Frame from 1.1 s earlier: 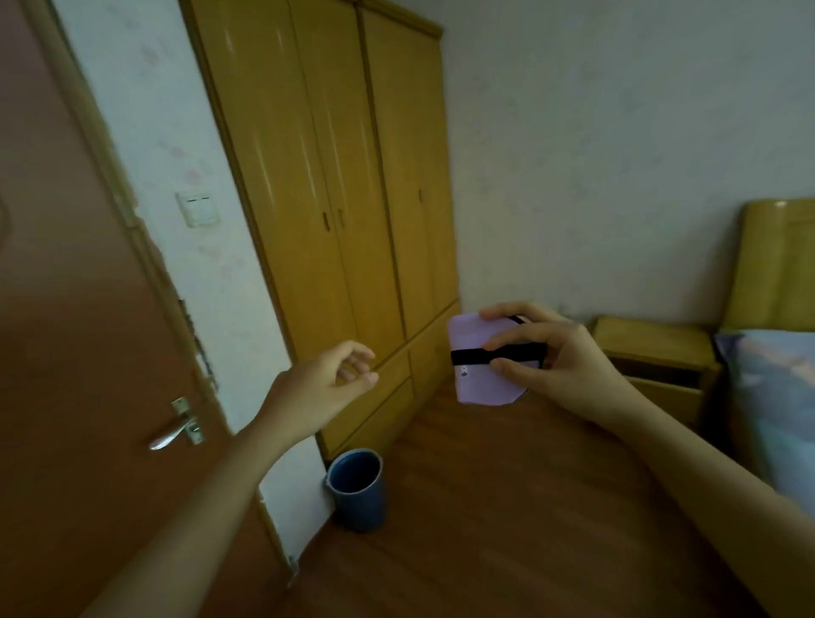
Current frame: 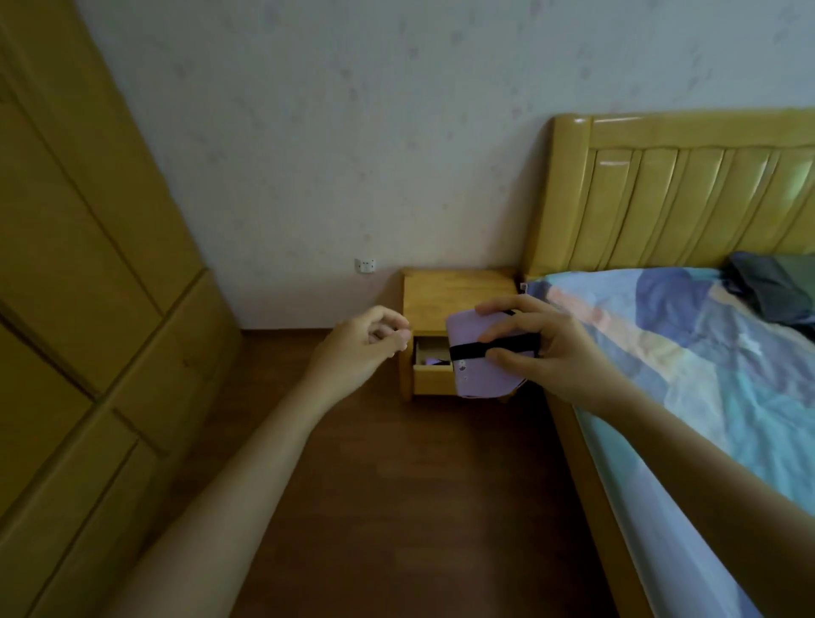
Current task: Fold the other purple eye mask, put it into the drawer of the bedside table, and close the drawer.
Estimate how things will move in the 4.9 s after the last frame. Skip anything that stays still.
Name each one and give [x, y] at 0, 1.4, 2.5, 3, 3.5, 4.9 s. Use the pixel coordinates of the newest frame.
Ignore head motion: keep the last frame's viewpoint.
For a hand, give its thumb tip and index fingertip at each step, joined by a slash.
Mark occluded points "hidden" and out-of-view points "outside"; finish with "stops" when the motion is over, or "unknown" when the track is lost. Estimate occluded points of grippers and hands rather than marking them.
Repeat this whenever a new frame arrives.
folded purple eye mask: [484, 353] [471, 353] [468, 358] [461, 363] [461, 346] hidden
wooden bedside table drawer: [439, 370] [463, 358] [469, 384] [469, 380] [467, 372] [464, 345]
left hand: [409, 332]/[411, 329] [438, 352]/[437, 359] [457, 386]/[454, 388] [459, 383]/[454, 385] [453, 381]/[457, 371] [445, 328]/[449, 327]
right hand: [492, 353]/[480, 342] [473, 354]/[470, 347] [473, 358]/[476, 353] [466, 369]/[471, 357] [474, 385]/[467, 367] [482, 336]/[473, 327]

